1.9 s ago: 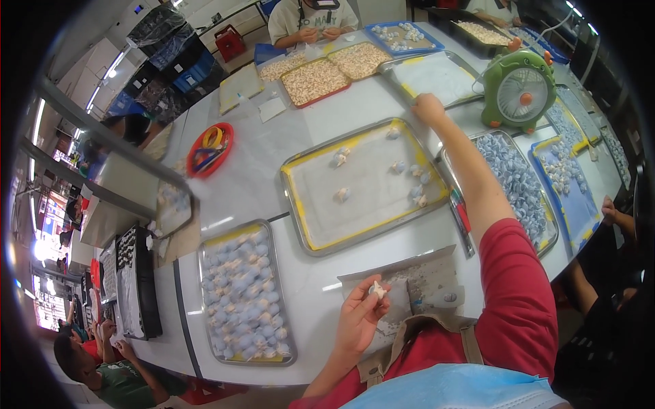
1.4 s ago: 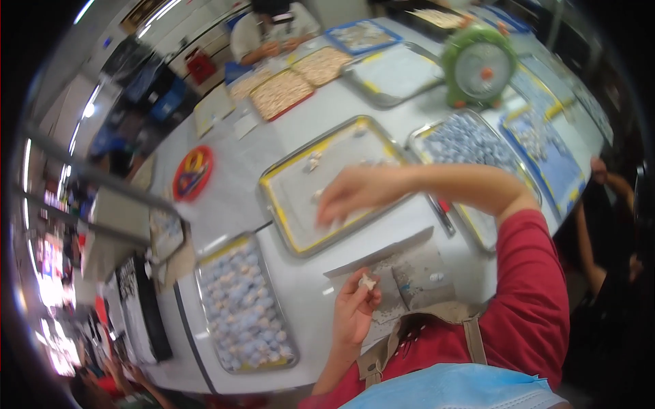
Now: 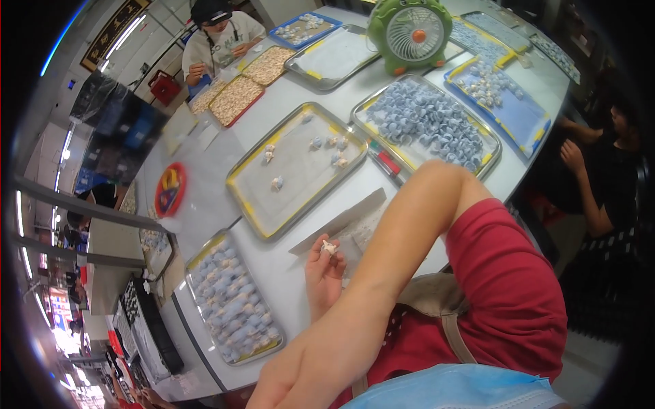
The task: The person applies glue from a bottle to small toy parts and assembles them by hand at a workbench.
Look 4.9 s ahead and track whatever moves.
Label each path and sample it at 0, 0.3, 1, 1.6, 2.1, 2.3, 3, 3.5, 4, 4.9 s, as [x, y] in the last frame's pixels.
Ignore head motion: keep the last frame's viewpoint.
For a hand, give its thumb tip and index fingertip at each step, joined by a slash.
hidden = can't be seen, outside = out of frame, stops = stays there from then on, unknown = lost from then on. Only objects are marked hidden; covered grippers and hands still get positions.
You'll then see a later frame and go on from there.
right hand: outside [277, 390]/outside [298, 242]/[289, 276] [352, 194]/[338, 204] [391, 177]/[378, 182] [378, 175]/[362, 180] [220, 248]/[215, 253] [338, 197]/[326, 205] [368, 193]/[355, 199] [350, 73]/[352, 77]

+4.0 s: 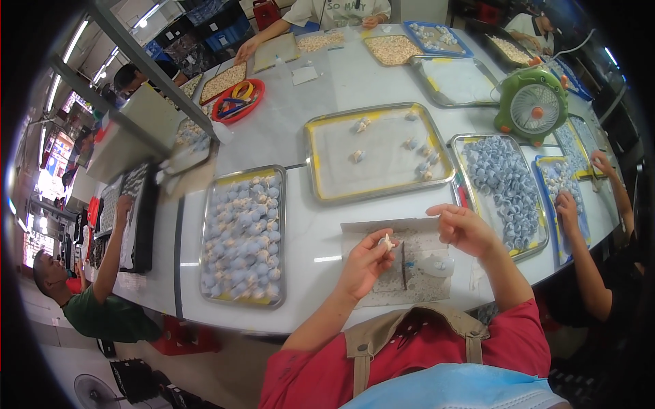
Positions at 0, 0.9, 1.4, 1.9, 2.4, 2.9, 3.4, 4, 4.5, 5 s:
metal tray with white paper liner: [457, 81] [457, 81] [458, 81] [445, 82] [417, 77] [376, 65] [378, 70] [493, 92] stops
small blue and cream toy figure: [386, 242] [376, 240] [376, 240] [380, 242] [381, 242] [377, 242] [380, 241] [404, 247] [387, 242] [375, 241]
left hand: [383, 245]/[389, 232] [371, 242]/[377, 229] [372, 242]/[378, 230] [375, 244]/[380, 230] [376, 244]/[381, 230] [372, 243]/[377, 229] [375, 244]/[381, 230] [400, 249]/[408, 235] [383, 246]/[389, 231] [371, 244]/[376, 229]
right hand: [446, 214]/[429, 211] [459, 101]/[458, 105] [458, 98]/[461, 100] [449, 100]/[452, 102] [420, 93]/[423, 97] [365, 83]/[365, 81] [362, 92]/[362, 94] [385, 71]/[385, 69] [407, 73]/[408, 74] [375, 100]/[374, 93]

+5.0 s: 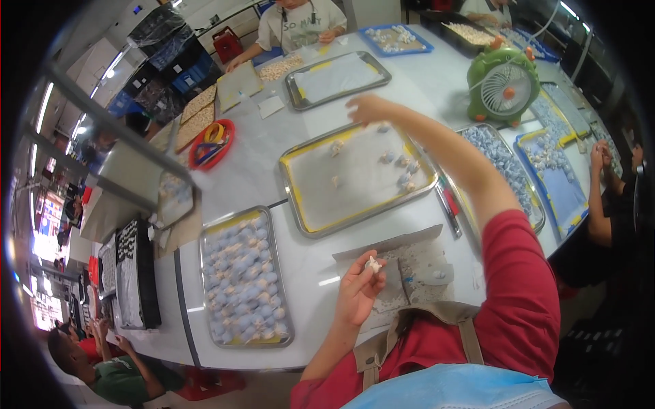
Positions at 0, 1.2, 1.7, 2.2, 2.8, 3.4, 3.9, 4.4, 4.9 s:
right hand: [350, 118]/[347, 110] [496, 270]/[497, 265] [495, 269]/[496, 263] unknown

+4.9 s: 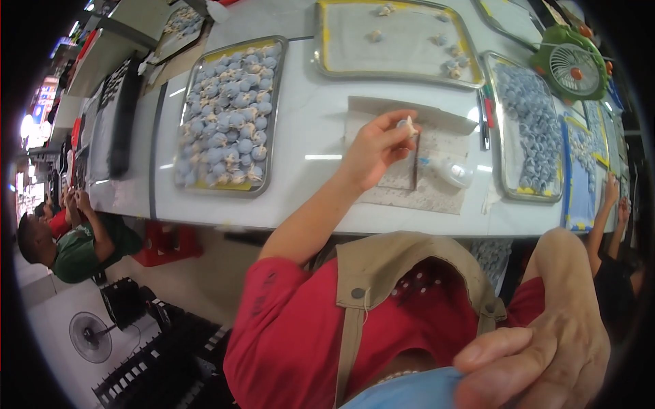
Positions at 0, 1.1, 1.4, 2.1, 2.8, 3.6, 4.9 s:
small blue and cream toy figure: [406, 127] [411, 128] [411, 130] [425, 140] [449, 168] [423, 156] [443, 183]
left hand: [401, 129]/[407, 116] [400, 129]/[407, 115] [406, 131]/[413, 117] [421, 142]/[428, 124] [446, 170]/[456, 155] [419, 159]/[429, 142] [440, 190]/[451, 171]
right hand: [562, 392]/[536, 407] [572, 320]/[561, 302] [522, 200]/[502, 214] [480, 214]/[475, 228] [490, 209]/[483, 221] [469, 219]/[471, 232] [473, 214]/[473, 227]

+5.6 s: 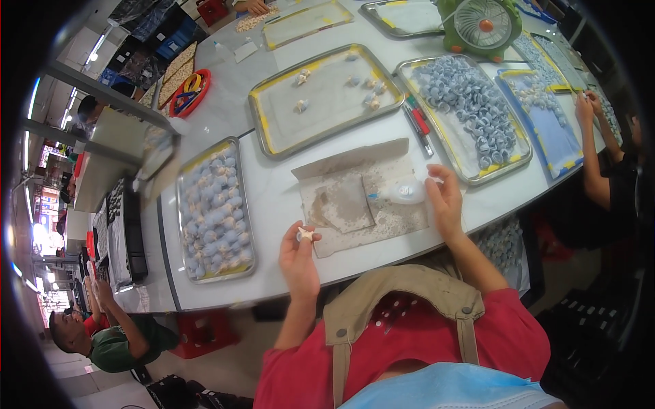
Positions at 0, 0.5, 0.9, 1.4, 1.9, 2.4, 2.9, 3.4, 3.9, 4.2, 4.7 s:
small blue and cream toy figure: [305, 235] [306, 233] [311, 205] [341, 178] [351, 187] [348, 183] [344, 180] [341, 183] stops
left hand: [304, 239]/[298, 222] [306, 237]/[301, 221] [313, 209]/[306, 190] [343, 184]/[338, 165] [353, 191]/[350, 174] [350, 188]/[347, 170] [346, 184]/[343, 168] [342, 187]/[339, 169] [332, 186]/[333, 170] stops
right hand: [430, 182]/[431, 169] [423, 183]/[424, 172] [423, 183]/[424, 171] [422, 183]/[422, 171] [423, 184]/[423, 172] [423, 183]/[423, 170] [423, 182]/[423, 169] [370, 85]/[356, 63] [308, 21]/[294, 11] [307, 27]/[293, 18] [245, 45]/[236, 36]

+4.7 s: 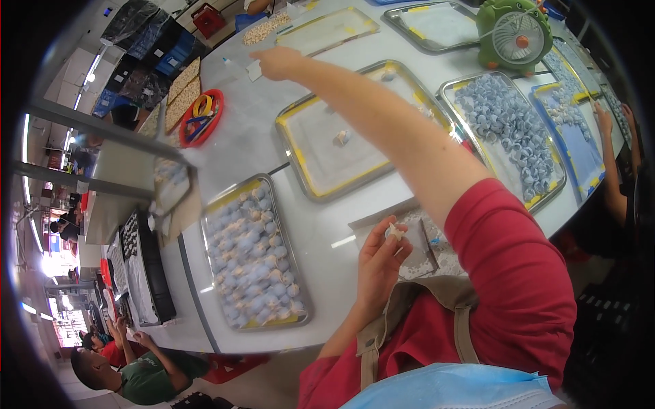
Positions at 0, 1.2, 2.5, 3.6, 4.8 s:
small blue and cream toy figure: [395, 233] [395, 232] [395, 231] [406, 235] [429, 273]
white glue bottle with blue nozzle: [441, 240] [441, 240] [441, 240] [441, 240] [461, 235]
left hand: [391, 237]/[392, 217] [392, 236]/[394, 217] [392, 236]/[394, 217] [404, 239]/[404, 221] [430, 281]/[424, 259]
right hand: [264, 63]/[252, 53] [355, 82]/[342, 69] [339, 112]/[325, 96] [498, 235]/[495, 227] [467, 236]/[469, 214]

